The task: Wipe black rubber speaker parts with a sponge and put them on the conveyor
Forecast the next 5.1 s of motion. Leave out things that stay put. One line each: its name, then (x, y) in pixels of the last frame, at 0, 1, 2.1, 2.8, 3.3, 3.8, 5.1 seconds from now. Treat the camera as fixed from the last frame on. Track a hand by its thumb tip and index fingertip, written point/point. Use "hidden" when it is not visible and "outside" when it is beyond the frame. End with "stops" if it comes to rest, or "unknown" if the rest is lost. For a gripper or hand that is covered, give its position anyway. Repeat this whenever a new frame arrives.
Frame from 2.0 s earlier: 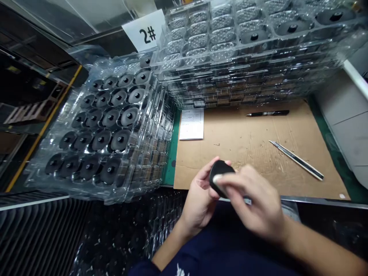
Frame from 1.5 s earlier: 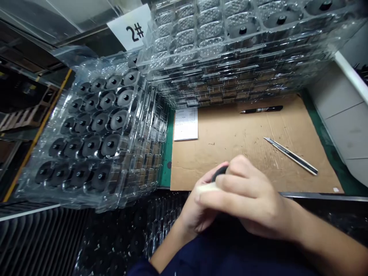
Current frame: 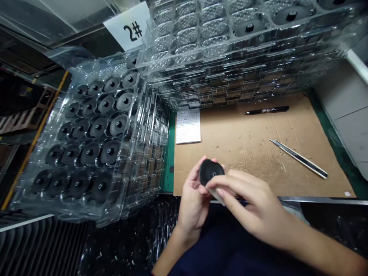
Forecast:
black rubber speaker part: (212, 175) (230, 189) (222, 177) (218, 188) (223, 190) hidden (222, 188)
cream wedge sponge: (217, 195) hidden (216, 184) (245, 185) (225, 178) (218, 183) hidden
left hand: (218, 184)/(210, 159) (224, 181)/(231, 164) (222, 185)/(217, 158) (204, 190)/(219, 167) (215, 187)/(223, 169) unknown
right hand: (219, 184)/(206, 180) (238, 175)/(219, 176) (232, 198)/(215, 189) (246, 179)/(239, 174) (236, 183)/(217, 180) (236, 183)/(215, 182) (235, 190)/(226, 187)

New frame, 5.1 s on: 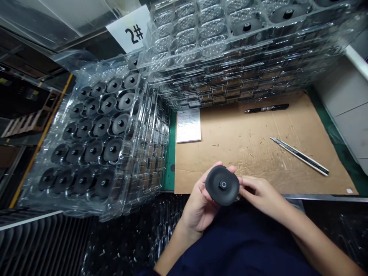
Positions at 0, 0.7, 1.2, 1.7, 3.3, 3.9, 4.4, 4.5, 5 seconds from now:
black rubber speaker part: (222, 185) (225, 179) (221, 179) (222, 176) (220, 183) (220, 182) (216, 179) (216, 179) (222, 175)
cream wedge sponge: hidden (229, 178) (234, 187) (203, 183) (217, 171) (233, 161) (237, 158) stops
silver utility knife: (301, 156) (301, 156) (301, 156) (301, 156) (301, 156) (301, 156) (299, 155) (299, 158) (287, 162)
left hand: (211, 189)/(220, 165) (218, 188)/(220, 162) (221, 196)/(217, 160) (227, 182)/(228, 170) (222, 187)/(221, 165) (206, 182)/(220, 166) (197, 172)/(221, 162) (197, 171)/(223, 164) (232, 188)/(200, 160)
right hand: (235, 188)/(226, 186) (247, 186)/(236, 169) (241, 191)/(226, 182) (222, 191)/(206, 184) (233, 182)/(216, 181) (237, 157)/(228, 154) (276, 152)/(281, 142) (280, 151)/(280, 147) (273, 158)/(271, 153)

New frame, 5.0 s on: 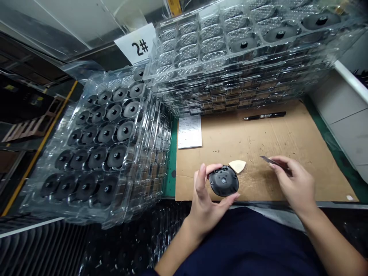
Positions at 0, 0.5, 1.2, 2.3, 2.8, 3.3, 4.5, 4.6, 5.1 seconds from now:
black rubber speaker part: (224, 181) (213, 176) (212, 176) (214, 177) (234, 176) (326, 235) hidden hidden hidden
silver utility knife: (286, 169) (266, 191) (265, 190) (282, 169) (286, 160) stops
left hand: (233, 195)/(202, 166) (224, 187)/(194, 168) (223, 185)/(196, 170) (226, 186)/(196, 167) (223, 168)/(242, 171) (290, 206)/(298, 207) unknown
right hand: (272, 165)/(271, 159) (246, 189)/(239, 179) (246, 189)/(239, 180) (265, 164)/(261, 158) (274, 186)/(262, 173) (346, 228)/(339, 225) unknown

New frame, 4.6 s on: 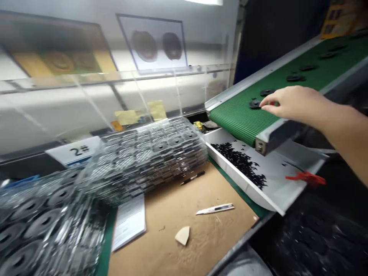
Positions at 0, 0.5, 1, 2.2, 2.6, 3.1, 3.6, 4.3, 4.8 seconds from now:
black rubber speaker part: (256, 104) (233, 168) (198, 265) (159, 261) (158, 260) (158, 261) outside (163, 273) hidden
cream wedge sponge: (183, 235) (183, 235) (183, 235) (155, 246) (156, 258) (152, 265) (137, 260) outside (136, 259)

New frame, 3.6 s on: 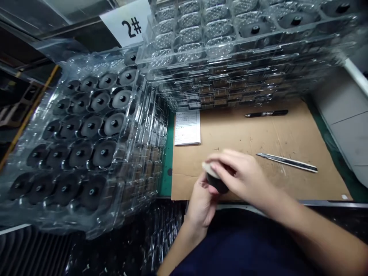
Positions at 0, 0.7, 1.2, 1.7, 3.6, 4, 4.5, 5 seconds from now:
black rubber speaker part: (217, 182) (224, 185) hidden hidden hidden (222, 196) (227, 198) (225, 202)
cream wedge sponge: (208, 169) (212, 199) (220, 177) (216, 168) (218, 182) (238, 171) (251, 171) (244, 172)
left hand: (218, 185)/(214, 166) (225, 213)/(221, 171) unknown
right hand: (216, 177)/(206, 175) (238, 210)/(221, 200) (233, 190)/(214, 188) (235, 178)/(220, 173) (231, 192)/(215, 194) (242, 172)/(231, 168) (253, 179)/(243, 167) (235, 188)/(216, 188)

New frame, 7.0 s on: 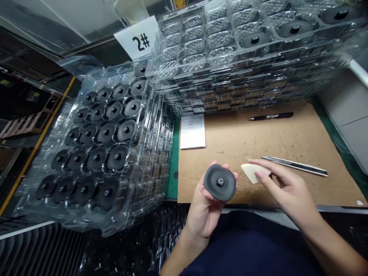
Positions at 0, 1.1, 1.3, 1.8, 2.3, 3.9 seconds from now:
black rubber speaker part: (220, 182) (222, 189) (225, 200) (225, 199) (225, 214) (223, 201)
cream wedge sponge: (253, 172) (214, 196) (240, 163) (247, 185) (206, 192) (215, 188)
left hand: (210, 189)/(215, 165) (223, 203)/(228, 188) (217, 204)/(228, 178) (211, 201)/(227, 176) (217, 193)/(230, 186) (218, 196)/(226, 177)
right hand: (254, 177)/(246, 166) (230, 200)/(212, 204) (245, 168)/(234, 163) (249, 185)/(240, 178) (230, 199)/(213, 195) (232, 193)/(215, 190)

